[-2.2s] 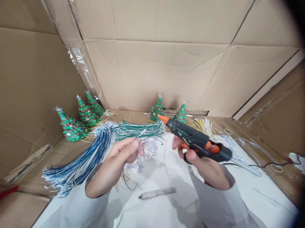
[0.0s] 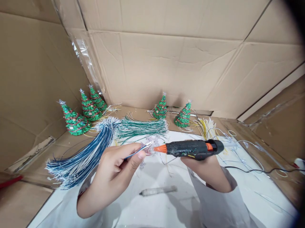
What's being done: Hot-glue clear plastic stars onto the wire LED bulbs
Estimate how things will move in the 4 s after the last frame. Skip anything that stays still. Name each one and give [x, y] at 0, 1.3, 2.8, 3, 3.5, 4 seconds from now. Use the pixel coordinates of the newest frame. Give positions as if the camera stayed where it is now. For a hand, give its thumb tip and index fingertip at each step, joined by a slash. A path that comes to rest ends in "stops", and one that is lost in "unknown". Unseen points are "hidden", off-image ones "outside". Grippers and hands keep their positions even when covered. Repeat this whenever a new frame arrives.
black hot glue gun: [193, 149] [183, 140] [175, 146] stops
clear plastic star: [148, 150] [139, 140] [170, 215] [145, 173] [151, 158] [156, 164]
blue and white LED wire: [135, 153] [127, 141] [187, 174] [223, 169] [166, 163] [169, 168]
left hand: [146, 151]/[140, 168] [136, 141]/[139, 151] [172, 206]/outside [146, 173]/[147, 183] [150, 159]/[143, 175] [156, 167]/[143, 182]
right hand: [183, 154]/[189, 156] [185, 148]/[184, 147] [230, 124]/[231, 126] [265, 121]/[260, 123] [172, 169]/[166, 173] [172, 171]/[176, 183]

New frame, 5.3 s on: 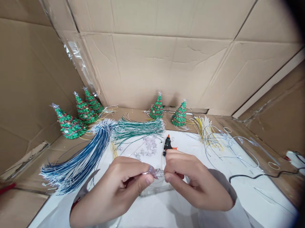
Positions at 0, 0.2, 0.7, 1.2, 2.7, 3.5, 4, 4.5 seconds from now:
black hot glue gun: [168, 144] [168, 144] [168, 144] [168, 144] [168, 144] [168, 151] [176, 129] [190, 124]
clear plastic star: [152, 172] [151, 169] [152, 165] [149, 173] [226, 130] hidden hidden hidden
blue and white LED wire: [162, 172] [161, 171] [163, 163] [160, 171] [230, 134] hidden hidden hidden
left hand: [154, 177]/[136, 190] [152, 173]/[144, 187] [150, 175]/[156, 164] [149, 178]/[151, 175] [106, 125]/[101, 125] [120, 150]/[123, 145] [122, 147]/[126, 145] [139, 138]/[136, 137]
right hand: [166, 174]/[176, 189] [165, 174]/[169, 185] [168, 167]/[164, 168] [165, 172]/[162, 175] [227, 132]/[224, 135] [181, 160]/[177, 151] [180, 133]/[183, 134] [182, 132]/[179, 127]

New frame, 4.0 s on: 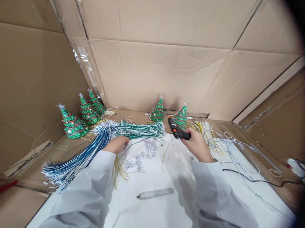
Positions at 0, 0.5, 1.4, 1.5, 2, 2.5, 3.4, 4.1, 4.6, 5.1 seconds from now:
black hot glue gun: [177, 130] [190, 125] hidden hidden hidden hidden [173, 146] [174, 150] [175, 144] [175, 144]
clear plastic star: hidden [137, 137] [145, 147] [145, 148] [144, 151] [145, 153] [113, 122] [98, 132] [99, 132] [128, 148]
left hand: [123, 148]/[127, 147] [140, 140]/[137, 138] [145, 148]/[135, 149] [145, 148]/[136, 149] [148, 156]/[138, 154] [147, 158]/[136, 157] [117, 123]/[114, 119] [107, 133]/[106, 133] [107, 133]/[105, 132] [131, 150]/[133, 145]
right hand: [180, 136]/[183, 138] [183, 134]/[180, 130] [176, 155]/[187, 165] [176, 156]/[189, 165] [180, 156]/[197, 168] [181, 156]/[197, 168] [177, 154]/[180, 148] [178, 159]/[182, 149] [179, 151]/[185, 148] [157, 152]/[148, 145]

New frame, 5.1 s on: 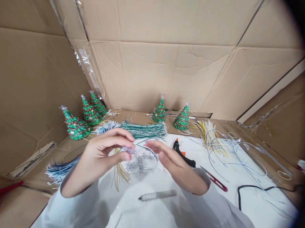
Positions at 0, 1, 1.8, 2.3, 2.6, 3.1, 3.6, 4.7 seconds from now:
clear plastic star: [129, 151] [149, 168] [151, 177] [152, 178] [152, 173] [154, 176] [154, 179] [106, 124]
blue and white LED wire: [149, 149] [176, 160] [175, 171] [176, 172] [178, 170] [177, 171] [177, 173] [138, 100]
left hand: [131, 152]/[134, 147] [153, 173]/[155, 168] [156, 183]/[157, 180] [156, 183]/[158, 180] [156, 179]/[158, 175] [157, 181]/[160, 178] [157, 182]/[159, 179] [111, 126]/[113, 129]
right hand: [158, 154]/[149, 147] [176, 159]/[175, 164] [168, 174]/[166, 179] [169, 175]/[166, 180] [170, 172]/[167, 176] [170, 174]/[168, 179] [169, 177]/[169, 181] [162, 161]/[166, 151]

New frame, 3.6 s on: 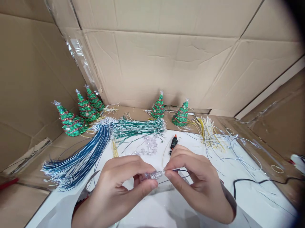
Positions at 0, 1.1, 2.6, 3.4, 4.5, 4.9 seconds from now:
clear plastic star: [152, 176] [101, 120] [148, 160] [151, 158] [150, 162] [145, 162]
blue and white LED wire: [175, 170] [136, 95] [167, 133] [171, 142] [166, 144] [164, 141]
white-handled craft knife: [160, 188] [160, 188] [171, 163] [171, 163] [170, 165] [196, 151]
left hand: [155, 179]/[157, 176] [106, 122]/[109, 125] [150, 164]/[150, 165] [143, 167]/[153, 164] [151, 168]/[153, 169] [147, 167]/[147, 164]
right hand: [167, 174]/[167, 178] [160, 157]/[164, 147] [170, 171]/[164, 158] [171, 168]/[164, 162] [168, 172]/[163, 165] [192, 141]/[187, 136]

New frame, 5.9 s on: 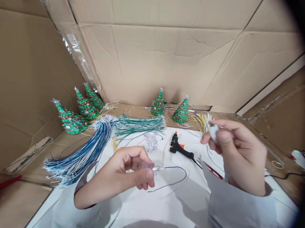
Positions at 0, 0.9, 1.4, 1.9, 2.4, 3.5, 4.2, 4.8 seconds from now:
clear plastic star: [150, 168] [154, 173] [152, 174] [153, 168] [153, 167] [155, 171] [153, 173] [155, 177]
blue and white LED wire: [185, 175] [171, 190] [179, 189] [171, 188] [175, 181] [172, 193] [175, 187] [175, 191]
white-handled craft knife: [215, 134] [171, 163] [184, 145] [183, 172] [206, 146] [189, 178] [201, 165] [191, 150]
left hand: [155, 171]/[151, 170] [161, 179]/[157, 180] [157, 179]/[155, 179] [156, 172]/[152, 172] [156, 171]/[151, 170] [158, 176]/[154, 176] [157, 178]/[152, 177] [159, 179]/[154, 180]
right hand: [213, 133]/[206, 122] [160, 170]/[173, 178] [174, 144]/[181, 157] [166, 178]/[165, 173] [187, 141]/[189, 147] [170, 176]/[166, 182] [180, 158]/[177, 164] [181, 155]/[181, 168]

